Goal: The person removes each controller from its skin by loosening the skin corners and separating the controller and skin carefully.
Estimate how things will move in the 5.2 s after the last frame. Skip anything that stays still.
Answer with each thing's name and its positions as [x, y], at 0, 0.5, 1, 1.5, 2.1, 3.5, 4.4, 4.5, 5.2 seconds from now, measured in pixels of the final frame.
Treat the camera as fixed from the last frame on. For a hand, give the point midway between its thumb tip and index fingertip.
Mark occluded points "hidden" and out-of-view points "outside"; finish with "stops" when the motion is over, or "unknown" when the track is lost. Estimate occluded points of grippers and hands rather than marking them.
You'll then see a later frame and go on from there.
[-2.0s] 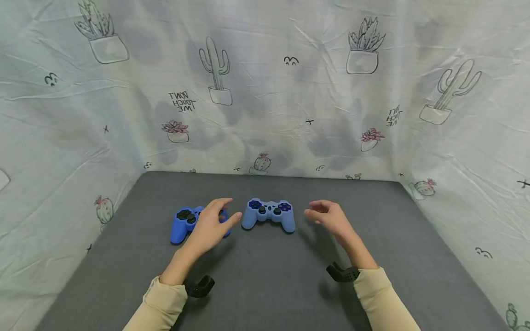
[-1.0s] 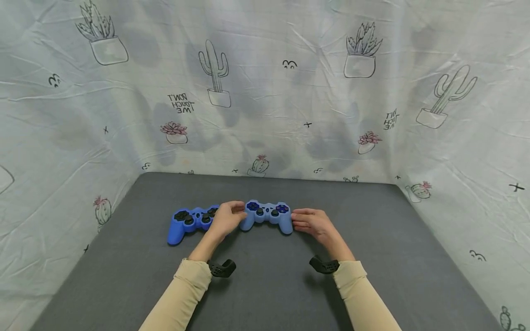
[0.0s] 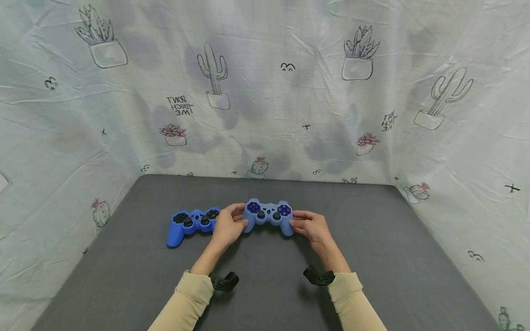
dark blue game controller: [269, 213] [269, 218] [270, 226] [270, 234] stops
translucent silicone controller skin: [269, 214] [269, 220] [270, 228] [270, 238] [270, 236] [270, 239] stops
left hand: [243, 214] [243, 222] [243, 231] [244, 230] [246, 227] [263, 231] [265, 234] stops
right hand: [288, 219] [290, 224] [291, 232] [290, 237] [288, 236] [280, 230] [275, 234] stops

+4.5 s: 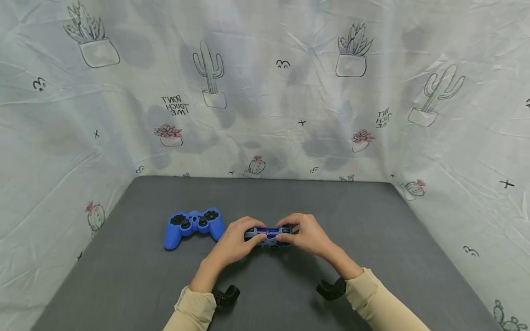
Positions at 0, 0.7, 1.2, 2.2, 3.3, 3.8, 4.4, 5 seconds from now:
right hand: [274, 234] [273, 236] [273, 238] [274, 235] [281, 225] [288, 223] [288, 231] [288, 232]

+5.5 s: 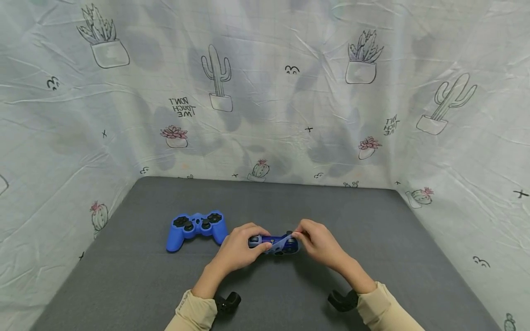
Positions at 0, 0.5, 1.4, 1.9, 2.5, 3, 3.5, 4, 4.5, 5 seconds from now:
dark blue game controller: [273, 243] [273, 242] [272, 242] [273, 239] [273, 240] [274, 239] [280, 232] [278, 235] stops
left hand: [270, 243] [269, 242] [269, 242] [269, 239] [268, 241] [269, 240] [275, 233] [273, 235] [272, 237] [265, 233]
right hand: [292, 240] [293, 240] [304, 246] [299, 242] [296, 248] [282, 237] [286, 232] [283, 236] stops

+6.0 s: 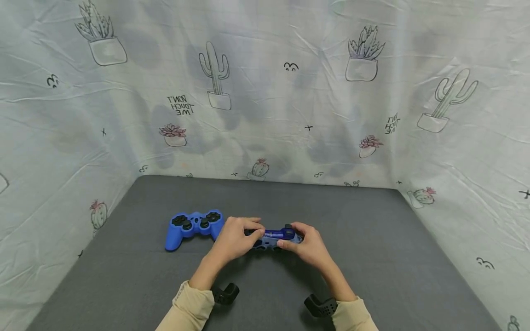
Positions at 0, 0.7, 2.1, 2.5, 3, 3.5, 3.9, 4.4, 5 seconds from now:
left hand: [263, 232] [265, 231] [242, 217] [250, 225] [258, 230] [251, 227] [245, 229] [238, 238] [242, 235]

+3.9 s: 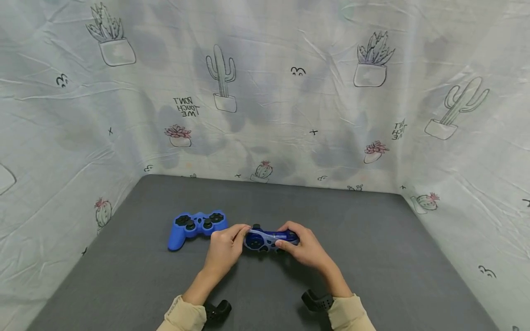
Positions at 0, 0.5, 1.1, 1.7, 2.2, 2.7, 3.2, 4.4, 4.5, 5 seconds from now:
left hand: [246, 230] [239, 239] [244, 237] [248, 233] [248, 230] [246, 233] [246, 234] [245, 230] stops
right hand: [273, 241] [274, 241] [273, 240] [272, 236] [289, 233] [288, 236] [289, 236] [287, 234] [287, 232] [287, 229]

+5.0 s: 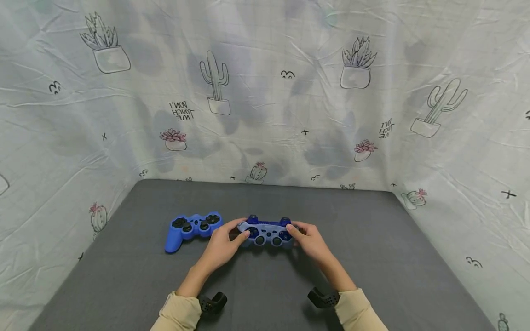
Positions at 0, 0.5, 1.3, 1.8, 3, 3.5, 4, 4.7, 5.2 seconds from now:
right hand: [284, 227] [285, 228] [285, 234] [284, 234] [284, 237] stops

